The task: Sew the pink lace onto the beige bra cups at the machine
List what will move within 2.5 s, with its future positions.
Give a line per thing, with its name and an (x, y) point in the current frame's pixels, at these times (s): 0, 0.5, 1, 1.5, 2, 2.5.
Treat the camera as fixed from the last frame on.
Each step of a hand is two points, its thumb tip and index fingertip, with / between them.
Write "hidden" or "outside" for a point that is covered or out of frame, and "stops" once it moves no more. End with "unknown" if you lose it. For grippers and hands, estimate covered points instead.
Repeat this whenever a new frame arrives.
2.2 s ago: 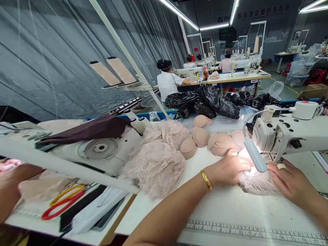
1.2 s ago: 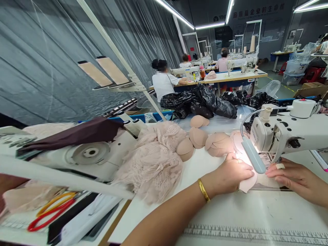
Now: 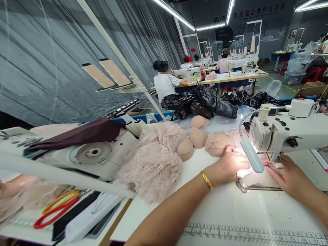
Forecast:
beige bra cup with pink lace: (256, 174) (255, 173) (252, 172) (247, 165) (245, 157) (230, 136)
left hand: (243, 169)/(251, 169) (242, 170)/(249, 172) (240, 171)/(251, 171) (251, 186)/(247, 184) (252, 177)/(247, 176) (241, 137)/(240, 136)
right hand: (268, 169)/(264, 164) (268, 170)/(265, 166) (269, 172)/(265, 170) (264, 186)/(260, 189) (263, 176)/(258, 177) (264, 171)/(256, 166)

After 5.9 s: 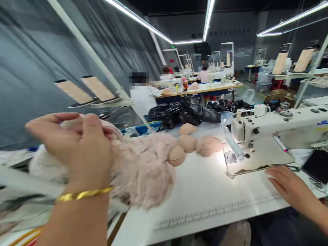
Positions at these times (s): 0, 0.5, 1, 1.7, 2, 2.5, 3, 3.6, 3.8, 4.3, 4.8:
pink lace piece: (182, 165) (218, 171) (226, 175) (227, 195) (235, 197) (233, 195) (232, 195) (236, 204) (237, 208) (213, 163) (208, 167)
beige bra cup: hidden hidden hidden (188, 144) (188, 144) (188, 144) (187, 134) (225, 188) (223, 202) (225, 173) (229, 166)
pink lace piece: hidden hidden (198, 184) (185, 175) stops
black thread snips: (292, 168) (263, 180) (266, 176) (284, 167) stops
right hand: (273, 181)/(266, 174) (261, 180)/(260, 178) (264, 180)/(263, 176) (233, 195)/(226, 183) (234, 182)/(235, 188) (233, 168)/(237, 178) (232, 168)/(235, 177) (231, 175)/(234, 179) (233, 178)/(235, 182) (240, 168)/(234, 174) (247, 167)/(239, 172)

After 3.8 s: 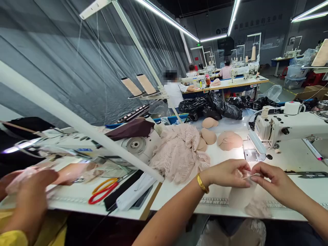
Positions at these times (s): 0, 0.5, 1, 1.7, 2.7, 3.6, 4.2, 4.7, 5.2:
pink lace piece: (256, 203) (231, 156) (226, 160) (229, 160) (252, 162) (251, 188) (254, 188) (277, 200) (262, 191)
beige bra cup: (241, 194) (242, 168) (247, 162) (248, 161) (253, 162) (252, 186) (257, 186) (270, 187) (257, 175)
left hand: (249, 189)/(246, 175) (244, 182)/(240, 179) (248, 169)/(246, 172) (255, 168)/(251, 169) (253, 158)/(250, 158) (236, 166)/(239, 169) (246, 171)/(248, 171) (260, 197)/(262, 201) (245, 178)/(254, 183)
right hand: (252, 174)/(254, 179) (259, 166)/(252, 170) (267, 167)/(257, 170) (267, 166)/(259, 168) (266, 161)/(267, 168) (264, 193)/(265, 175) (266, 192)/(267, 173) (272, 176)/(264, 171) (272, 164)/(260, 167)

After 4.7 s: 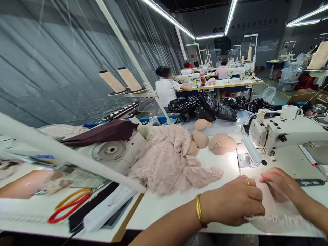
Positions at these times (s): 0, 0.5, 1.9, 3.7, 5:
pink lace piece: (274, 217) (258, 202) (253, 185) (252, 166) (249, 162)
beige bra cup: (266, 200) (252, 182) (249, 168) (249, 164) (251, 165)
left hand: (255, 214)/(258, 218) (239, 188)/(249, 194) (235, 172)/(240, 176) unknown
right hand: (267, 186)/(259, 180) (268, 171)/(255, 175) (264, 174)/(254, 177) (267, 170)/(256, 162) (267, 166)/(255, 162)

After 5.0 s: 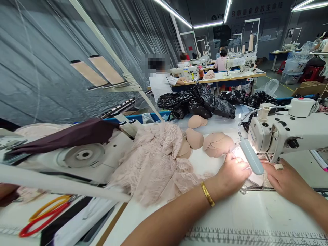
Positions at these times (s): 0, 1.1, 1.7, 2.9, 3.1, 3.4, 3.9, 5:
pink lace piece: (250, 167) (244, 162) (242, 156) (238, 151) stops
beige bra cup: (252, 171) (245, 163) (242, 156) (238, 151) stops
pink lace piece: (189, 180) (189, 180) (189, 180) (207, 186) (203, 219) (221, 235) (221, 242) (239, 240)
beige bra cup: hidden hidden hidden (185, 148) (185, 148) (185, 148) (185, 148) (228, 211)
left hand: (244, 172)/(247, 174) (251, 185)/(249, 188) (242, 168)/(245, 172) (209, 174)/(205, 178) (196, 183)/(194, 189) (210, 211)/(211, 201) (222, 213)/(225, 200) (220, 194)/(214, 193)
right hand: (270, 171)/(257, 166) (270, 180)/(260, 184) (267, 174)/(257, 174) unknown

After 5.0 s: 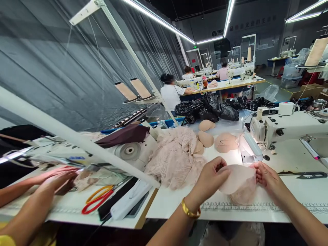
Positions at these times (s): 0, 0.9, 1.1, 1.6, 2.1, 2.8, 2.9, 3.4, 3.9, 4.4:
pink lace piece: (244, 191) (234, 161) (232, 157) (233, 158) (233, 157) (249, 163) (250, 163) (236, 157) (240, 189) (248, 192)
beige bra cup: (236, 178) (240, 165) (243, 159) (246, 157) (246, 156) (251, 161) (251, 161) (246, 160) (240, 190) (248, 193)
left hand: (229, 172)/(225, 172) (242, 181)/(235, 177) (246, 174)/(244, 177) (247, 168)/(247, 172) (252, 167)/(249, 169) (249, 159)/(252, 158) (249, 158)/(251, 157) (245, 165)/(251, 164) (238, 175)/(239, 171) (243, 184)/(246, 175)
right hand: (258, 163)/(249, 170) (255, 168)/(246, 170) (257, 167)/(249, 171) (263, 166)/(254, 166) (263, 165)/(257, 169) (263, 164)/(259, 168) (263, 164)/(259, 167) (257, 165)/(254, 163) (254, 212)/(248, 199) (260, 190)/(260, 170)

